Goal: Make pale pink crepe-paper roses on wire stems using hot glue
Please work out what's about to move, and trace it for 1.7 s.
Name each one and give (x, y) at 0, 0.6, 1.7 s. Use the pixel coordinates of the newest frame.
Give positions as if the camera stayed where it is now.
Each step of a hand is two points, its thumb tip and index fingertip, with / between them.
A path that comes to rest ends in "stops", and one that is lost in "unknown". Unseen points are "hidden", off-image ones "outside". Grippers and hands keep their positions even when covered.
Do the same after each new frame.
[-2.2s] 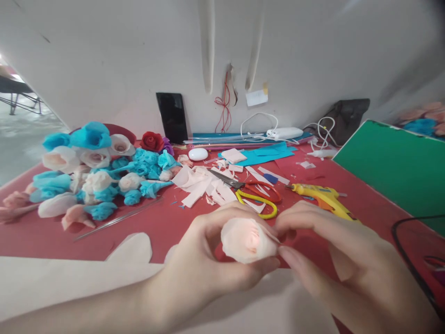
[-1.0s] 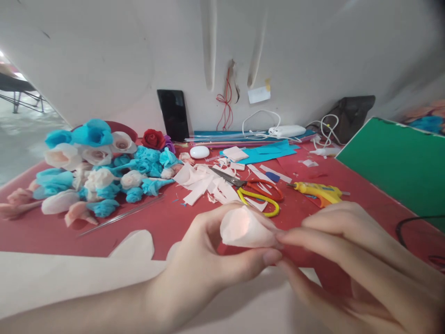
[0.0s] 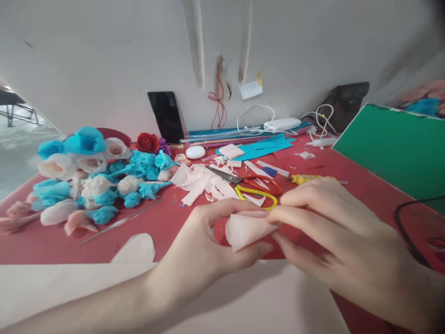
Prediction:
left hand: (272, 242)/(269, 219) (261, 232)/(263, 224) (260, 227)/(259, 224)
right hand: (282, 220)/(273, 226) (279, 226)/(269, 235) (263, 229)/(257, 229)

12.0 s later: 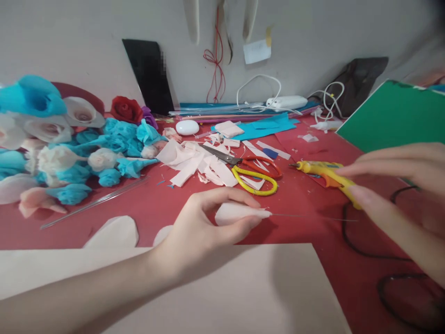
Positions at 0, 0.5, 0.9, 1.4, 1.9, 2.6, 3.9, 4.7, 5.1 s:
pale pink paper rose on wire stem: (239, 213) (240, 215) (239, 219) (240, 223) (239, 223) (238, 224) (236, 228) (236, 215) (234, 210)
left hand: (264, 214)/(258, 213) (268, 236)/(263, 199) (264, 243)/(267, 200) (269, 251)/(272, 203) (267, 255)/(271, 203) (263, 257)/(269, 203) (267, 263)/(273, 212) (261, 243)/(265, 199) (261, 236)/(258, 193)
right hand: (352, 182)/(340, 178) (269, 219)/(278, 233) (266, 229)/(277, 238) (266, 239)/(271, 244) (270, 245)/(276, 245) (258, 240)/(270, 241) (253, 235)/(272, 243) (258, 240)/(269, 242) (259, 223)/(270, 234)

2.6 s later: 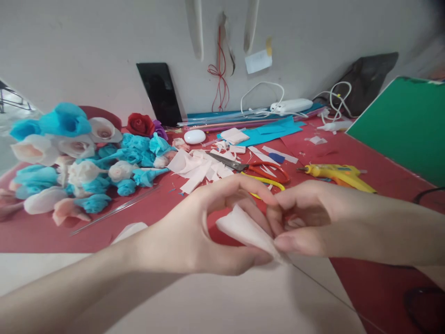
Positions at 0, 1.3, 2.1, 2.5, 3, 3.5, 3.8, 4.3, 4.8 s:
pale pink paper rose on wire stem: (247, 231) (246, 235) (245, 222) (243, 218) (232, 197) (228, 195) (229, 190) (230, 188) (231, 187)
left hand: (273, 264)/(277, 211) (277, 270)/(281, 219) (271, 250)/(272, 206) (271, 243)/(266, 200) (256, 210)/(252, 186) (258, 201)/(250, 182) (262, 194)/(256, 178) (261, 191)/(248, 177) (258, 191)/(247, 173)
right hand: (267, 247)/(280, 248) (263, 242)/(282, 250) (268, 247)/(279, 249) (267, 230)/(279, 241) (293, 218)/(264, 206) (291, 226)/(261, 204) (277, 228)/(263, 200) (283, 234)/(255, 188) (295, 218)/(275, 168)

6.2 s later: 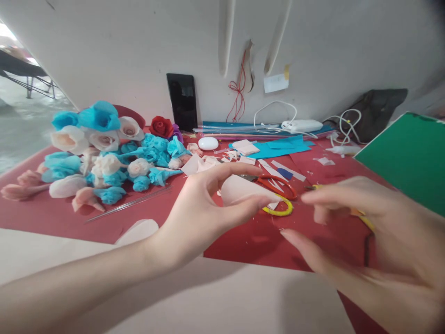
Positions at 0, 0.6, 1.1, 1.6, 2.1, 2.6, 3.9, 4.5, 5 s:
pale pink paper rose on wire stem: (245, 191) (251, 196) (250, 193) (246, 184) (253, 194) (243, 173) (269, 220) (267, 219) (263, 211)
left hand: (270, 197)/(263, 180) (272, 201)/(267, 174) (270, 200)/(266, 172) (269, 191)/(260, 183) (280, 196)/(273, 193) (264, 172)/(270, 179) (305, 237)/(302, 227) (305, 235)/(294, 223) (286, 221)/(286, 216)
right hand: (294, 223)/(293, 206) (277, 212)/(297, 253) unknown

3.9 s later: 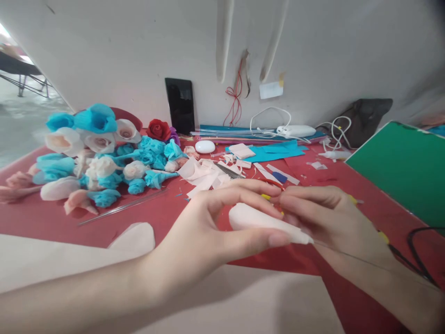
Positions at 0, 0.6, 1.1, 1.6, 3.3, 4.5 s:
pale pink paper rose on wire stem: (261, 223) (260, 222) (255, 214) (244, 202) (209, 276) hidden
left hand: (294, 239)/(291, 230) (294, 237)/(284, 226) (277, 224)/(277, 219) (268, 203)/(261, 206) (225, 235)/(215, 243) (272, 221)/(282, 220)
right hand: (276, 197)/(275, 210) (305, 178)/(300, 200) (284, 199)/(282, 219) (285, 230)/(305, 255) (264, 192)/(256, 205) (271, 220)/(290, 266)

